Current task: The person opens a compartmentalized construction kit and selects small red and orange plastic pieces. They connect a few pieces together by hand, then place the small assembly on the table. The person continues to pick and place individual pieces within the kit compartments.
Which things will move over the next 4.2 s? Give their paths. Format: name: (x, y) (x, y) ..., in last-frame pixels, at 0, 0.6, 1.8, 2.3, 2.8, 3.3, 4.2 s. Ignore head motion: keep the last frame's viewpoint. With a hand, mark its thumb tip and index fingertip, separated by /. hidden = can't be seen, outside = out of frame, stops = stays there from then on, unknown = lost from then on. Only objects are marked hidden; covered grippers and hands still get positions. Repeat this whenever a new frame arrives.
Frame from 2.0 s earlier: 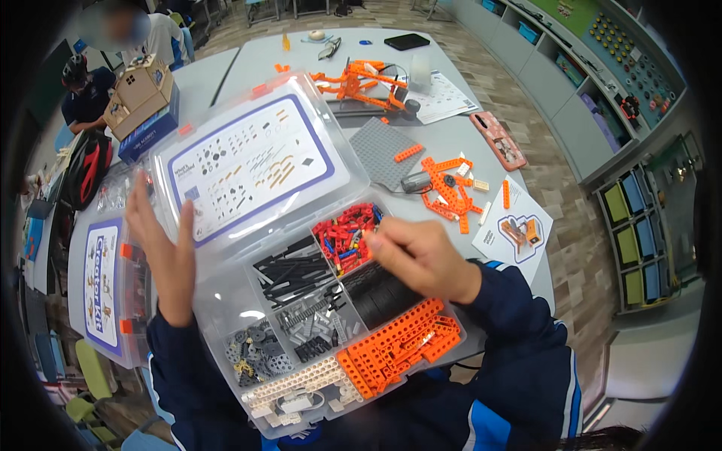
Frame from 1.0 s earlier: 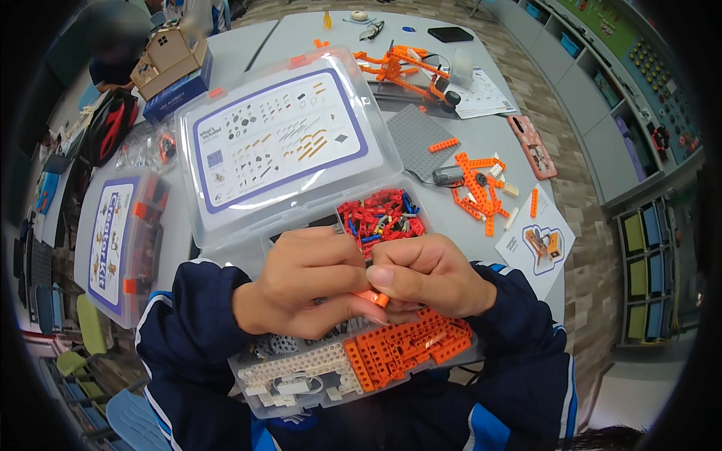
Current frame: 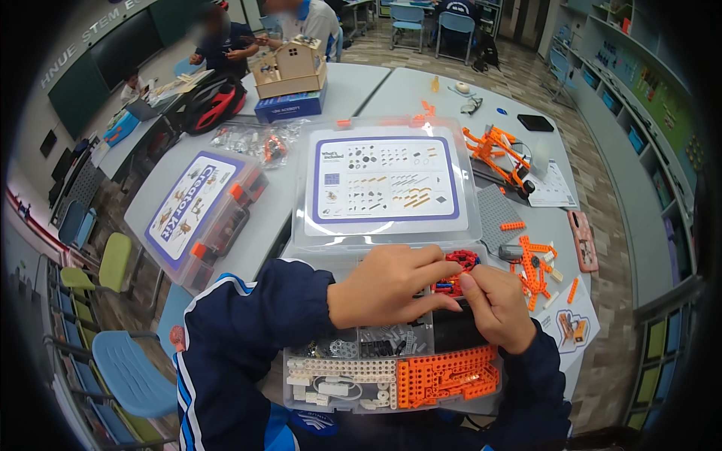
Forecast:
short orange beam with gray pin: hidden hidden (415, 209) (455, 253) (464, 266) (461, 271) (453, 272)
short black axle: hidden hidden hidden (483, 258) (476, 268) (471, 272) hidden
left hand: (455, 302)/(456, 272) (478, 251)/(461, 286) (409, 215)/(414, 218) (460, 263)/(455, 262) (468, 274)/(465, 273) (464, 279)/(463, 280) (457, 279)/(459, 278)
right hand: (463, 279)/(473, 291) (471, 267)/(474, 279) (387, 278)/(384, 273) (487, 269)/(477, 254) (481, 272)/(472, 261) (481, 288)/(474, 270) (468, 283)/(462, 264)

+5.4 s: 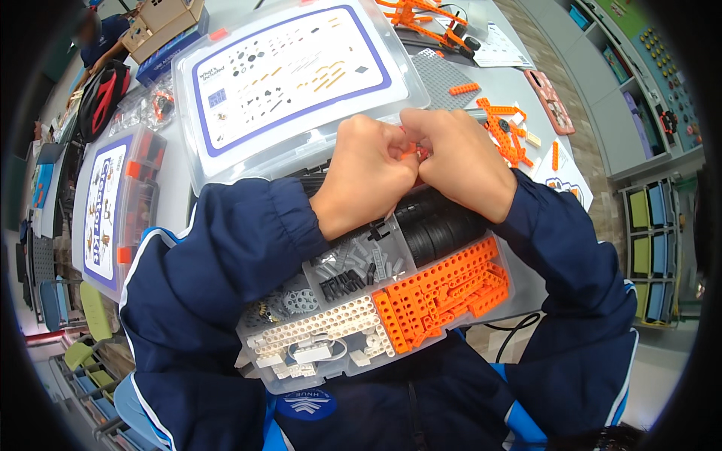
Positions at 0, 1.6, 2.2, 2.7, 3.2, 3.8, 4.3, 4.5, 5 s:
short orange beam with gray pin: (407, 152) (420, 146) (426, 135) (423, 133) (430, 140) stops
left hand: (415, 154)/(418, 162) (428, 155)/(424, 157) (435, 144)/(421, 158) (427, 142)/(418, 150) (429, 153)/(418, 158) stops
right hand: (416, 155)/(415, 143) (443, 157)/(429, 128) (455, 141)/(438, 126) (451, 151)/(432, 118) (460, 165)/(441, 140) (454, 156)/(435, 142) (455, 155)/(436, 144) stops

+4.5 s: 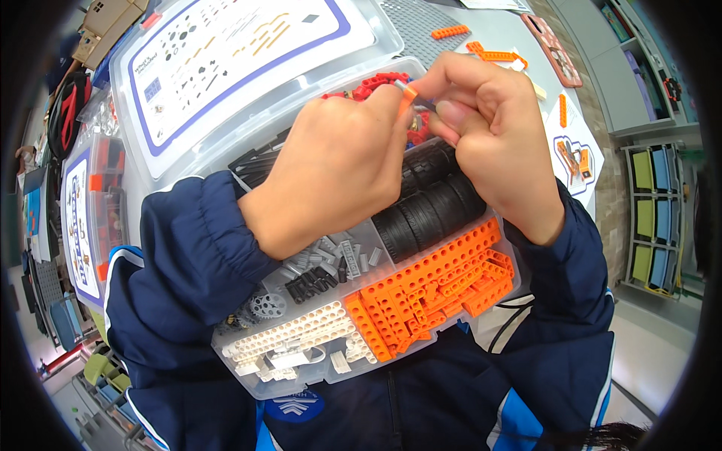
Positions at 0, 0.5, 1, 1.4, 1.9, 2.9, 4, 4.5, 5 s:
short orange beam with gray pin: (407, 97) (401, 99) (397, 97) (409, 100) (405, 104) (438, 113) (440, 106) (403, 78) (390, 86)
short black axle: (425, 104) (421, 101) (411, 100) (422, 109) (421, 108) hidden hidden (456, 109) (545, 80)
left hand: (407, 117)/(388, 126) (405, 112)/(391, 123) (399, 125)/(379, 130) (395, 131)/(384, 133) (408, 120)/(393, 130) (413, 149)/(405, 132) (426, 141)/(407, 131) (407, 94)/(391, 96) (397, 103)/(392, 81)
right hand: (442, 110)/(414, 100) (446, 105)/(413, 96) (431, 113)/(407, 99) (431, 115)/(419, 110) (426, 111)/(415, 98) (439, 111)/(440, 103) (446, 109)/(448, 99) (460, 108)/(436, 93) (557, 73)/(542, 59)

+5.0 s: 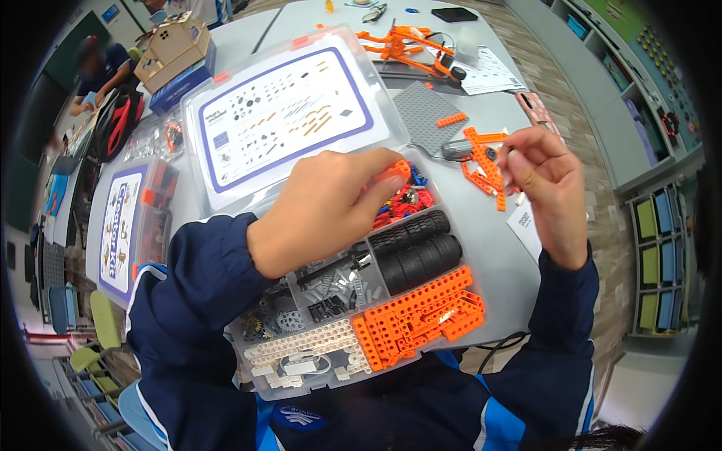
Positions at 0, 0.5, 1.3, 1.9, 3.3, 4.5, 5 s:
clear plastic kit box with hinged lid: (310, 180) (310, 180) (310, 180) (310, 180) (310, 180) (319, 203) (316, 198)
short black axle: (504, 161) (499, 193) (324, 212) hidden hidden hidden hidden
left hand: (399, 185)/(398, 168) (424, 170)/(437, 144) (323, 241)/(321, 219) (297, 228)/(301, 216) (242, 187)/(245, 174) (171, 167)/(214, 138) (157, 189)/(201, 133)
right hand: (511, 156)/(504, 145) (502, 176)/(502, 163) (339, 205)/(335, 190) (486, 185)/(487, 172) (482, 189)/(476, 165) (471, 193)/(457, 178) (471, 228)/(450, 174)

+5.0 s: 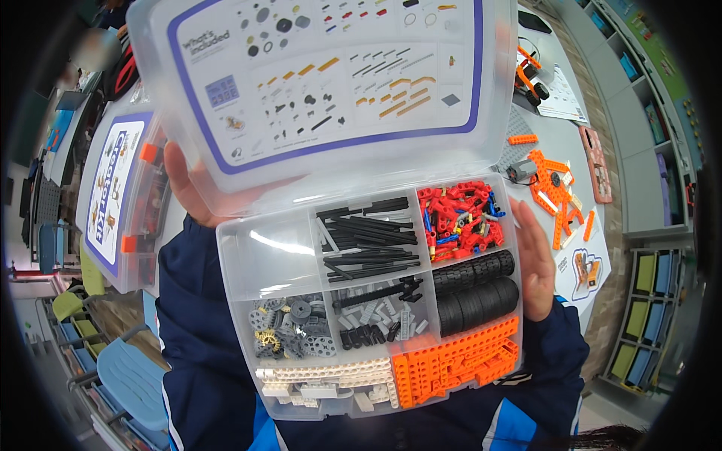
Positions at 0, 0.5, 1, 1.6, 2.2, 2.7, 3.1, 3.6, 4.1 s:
clear plastic kit box with hinged lid: (359, 189) (362, 203) (370, 209) stops
left hand: (157, 151)/(227, 83) (164, 195)/(225, 93) (162, 209)/(224, 99) (165, 198)/(240, 100) (164, 196)/(238, 103) (170, 198)/(248, 112) (178, 200)/(252, 117) (180, 203)/(248, 120) (174, 201)/(235, 119)
right hand: (532, 277)/(518, 204) (517, 279)/(502, 228) (502, 282)/(508, 218) (490, 261)/(484, 223) (457, 232)/(458, 218) (456, 231)/(455, 217) (461, 228)/(467, 215) (467, 226)/(464, 194) (471, 224)/(472, 182)

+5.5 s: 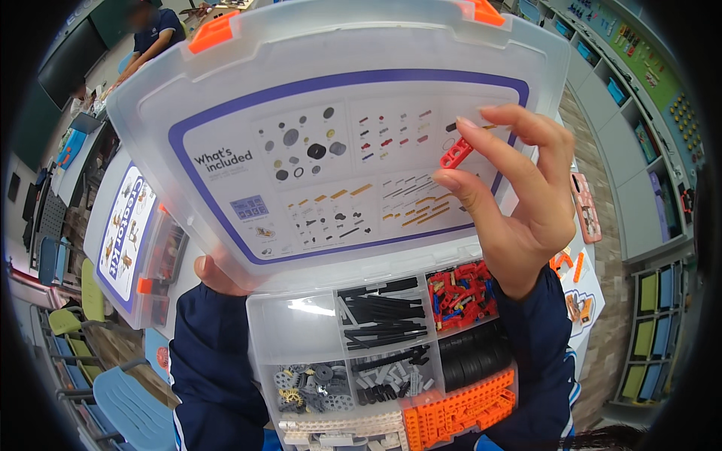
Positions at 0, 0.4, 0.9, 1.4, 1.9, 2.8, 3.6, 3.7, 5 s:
clear plastic kit box with hinged lid: hidden hidden (339, 276) (325, 278) (377, 273) (364, 278) (321, 283) (323, 282) (367, 278)
small red connector: (456, 153) (447, 153) (336, 329) (329, 335) (323, 340) stops
small red connector: hidden hidden hidden hidden hidden (419, 321) hidden hidden (321, 331)
right hand: (450, 180)/(467, 132) (460, 163)/(457, 139) (372, 327)/(350, 314) (342, 344)/(337, 335) (482, 293)/(475, 276) (439, 324)/(432, 308) (358, 348)/(324, 325) (360, 348)/(324, 324) (417, 342)/(402, 333)

